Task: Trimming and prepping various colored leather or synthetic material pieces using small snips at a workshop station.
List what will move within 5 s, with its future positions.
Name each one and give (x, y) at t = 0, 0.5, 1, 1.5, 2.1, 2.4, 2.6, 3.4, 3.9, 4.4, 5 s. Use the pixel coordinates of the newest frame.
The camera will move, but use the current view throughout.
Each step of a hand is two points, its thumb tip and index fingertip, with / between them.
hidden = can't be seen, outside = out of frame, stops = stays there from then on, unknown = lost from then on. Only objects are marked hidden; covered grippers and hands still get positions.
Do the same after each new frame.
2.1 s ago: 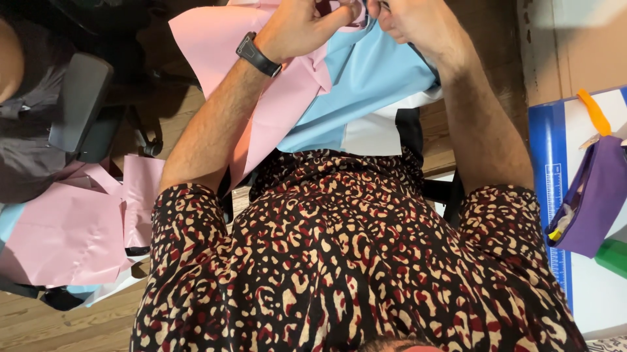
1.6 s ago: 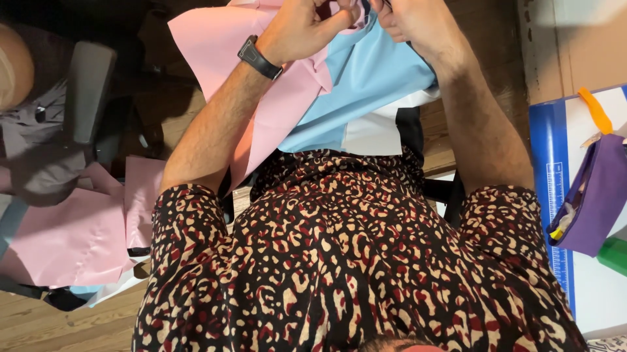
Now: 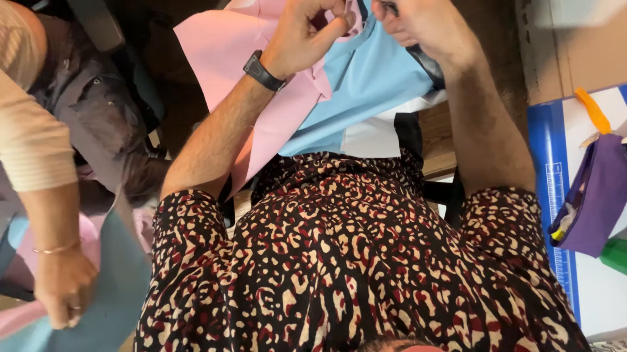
pink, blue, white and black patchwork leather piece: (318, 80) (328, 77) (325, 73) (324, 76) (323, 79) (325, 77) (328, 79) (342, 80) (335, 83) stops
small metal thread snips: (390, 8) (386, 7) (382, 5) (378, 4) (384, 9) (384, 8) (388, 2) (398, 10) (400, 7) (399, 13) (405, 16)
left hand: (346, 16)/(335, 24) (338, 11)/(320, 10) outside (355, 5)/(345, 15) (352, 4)/(347, 13) (354, 5)/(347, 17) (358, 10)/(344, 18) (373, 20)/(354, 25) (368, 20)/(348, 26) (368, 22)/(346, 26) (368, 27)/(348, 30)

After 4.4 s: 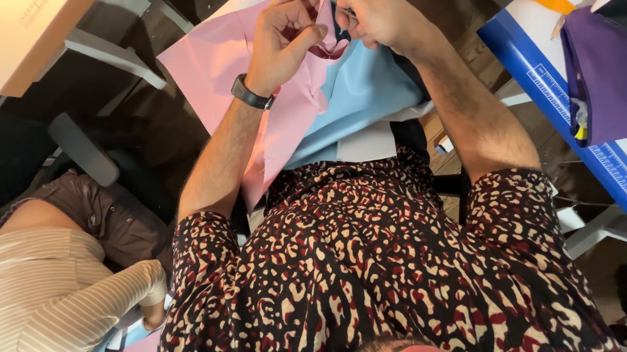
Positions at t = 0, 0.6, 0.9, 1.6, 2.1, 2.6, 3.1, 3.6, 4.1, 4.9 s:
left hand: (322, 30)/(303, 39) (323, 35)/(306, 42) (324, 36)/(308, 43) (323, 34)/(305, 41) (323, 37)/(304, 43) (327, 41)/(310, 45) (326, 41)/(310, 46) (324, 39)/(310, 43) (322, 42)/(306, 47) (324, 48)/(307, 53)
right hand: (354, 29)/(353, 30) (364, 38)/(355, 33) (360, 33)/(354, 28) outside/(355, 22) outside/(363, 16) outside/(358, 13) outside/(357, 14) outside/(365, 12) outside/(366, 15) outside/(360, 14)

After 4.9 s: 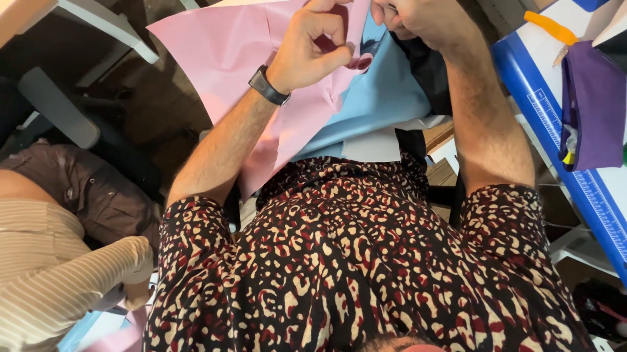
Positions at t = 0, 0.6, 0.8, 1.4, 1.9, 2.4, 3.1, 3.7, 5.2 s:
left hand: (347, 49)/(329, 50) (344, 53)/(329, 52) (345, 53)/(329, 53) (350, 39)/(335, 38) (349, 5)/(343, 9) (351, 8)/(333, 24) (351, 12)/(334, 22) (348, 15)/(326, 27) unknown
right hand: (383, 3)/(386, 21) (382, 4)/(383, 22) (380, 3)/(383, 21) outside/(408, 6) (376, 4)/(381, 16) (369, 5)/(367, 20) (366, 4)/(369, 22) (373, 6)/(374, 26) unknown

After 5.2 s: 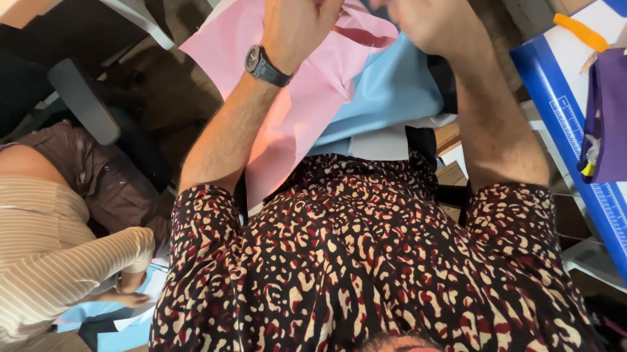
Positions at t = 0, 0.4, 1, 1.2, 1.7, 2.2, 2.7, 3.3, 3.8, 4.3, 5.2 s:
pink, blue, white and black patchwork leather piece: hidden (327, 82) (331, 82) (331, 78) (333, 81) (334, 83) (333, 79) (311, 63) (291, 56) (291, 67) (285, 75)

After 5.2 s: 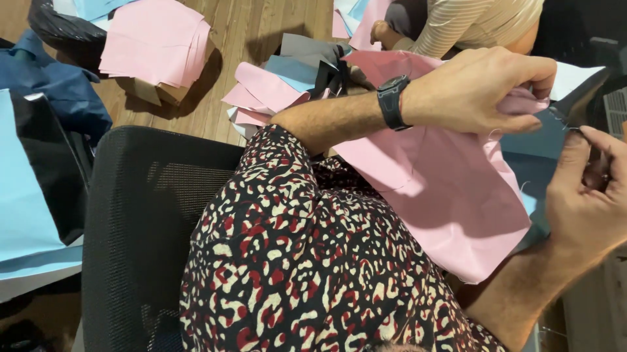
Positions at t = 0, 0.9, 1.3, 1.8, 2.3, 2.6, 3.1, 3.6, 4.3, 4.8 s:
pink, blue, white and black patchwork leather piece: (460, 166) (462, 158) (462, 151) (468, 154) (483, 159) (481, 149) (453, 154) (468, 173) (444, 178) (450, 186)
small metal thread snips: (596, 164) (565, 135) (579, 138) (571, 134) (609, 147) (592, 135) (570, 143) (596, 139) (491, 152) (512, 171)
left hand: (541, 125)/(536, 96) (538, 89)/(528, 87) (540, 93)/(527, 83) (511, 92)/(519, 59) (558, 103)/(558, 91) (544, 85)/(539, 93) (496, 124)/(504, 109) (522, 135)/(514, 147) (487, 159)/(472, 158) (484, 169)/(488, 172)
right hand: (576, 135)/(583, 134) (545, 126)/(557, 117) (559, 127)/(567, 120) (552, 125)/(559, 126) (586, 125)/(590, 136) (578, 124)/(588, 124) (547, 129)/(567, 142) (564, 125)/(586, 137) (510, 151)/(496, 164) (549, 177)/(513, 190)

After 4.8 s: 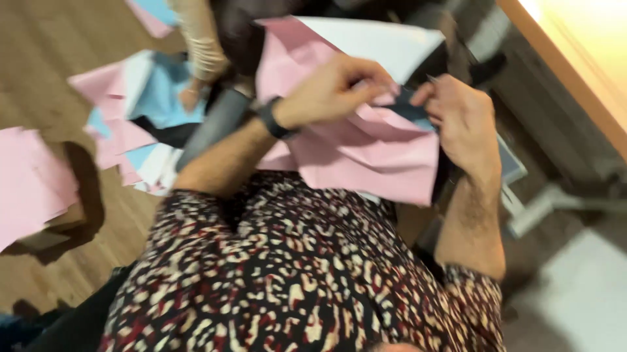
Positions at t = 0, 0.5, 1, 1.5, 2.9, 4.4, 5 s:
pink, blue, white and black patchwork leather piece: (362, 122) (395, 129) (392, 127) (387, 125) (363, 125) (329, 94) (332, 90)
small metal thread snips: (415, 85) (442, 105) (442, 101) (440, 93) (425, 127) (380, 121) (376, 117)
left hand: (387, 93)/(393, 94) (418, 92)/(419, 95) (420, 100)/(423, 98) (419, 93)/(424, 86) (406, 101)/(420, 96) (366, 114)/(376, 101) (371, 108)/(373, 90)
right hand: (450, 79)/(424, 103) (453, 101)/(439, 119) (458, 98)/(435, 124) (457, 95)/(432, 125) (449, 128)/(407, 143) (381, 128)/(379, 138) (379, 127)/(357, 148)

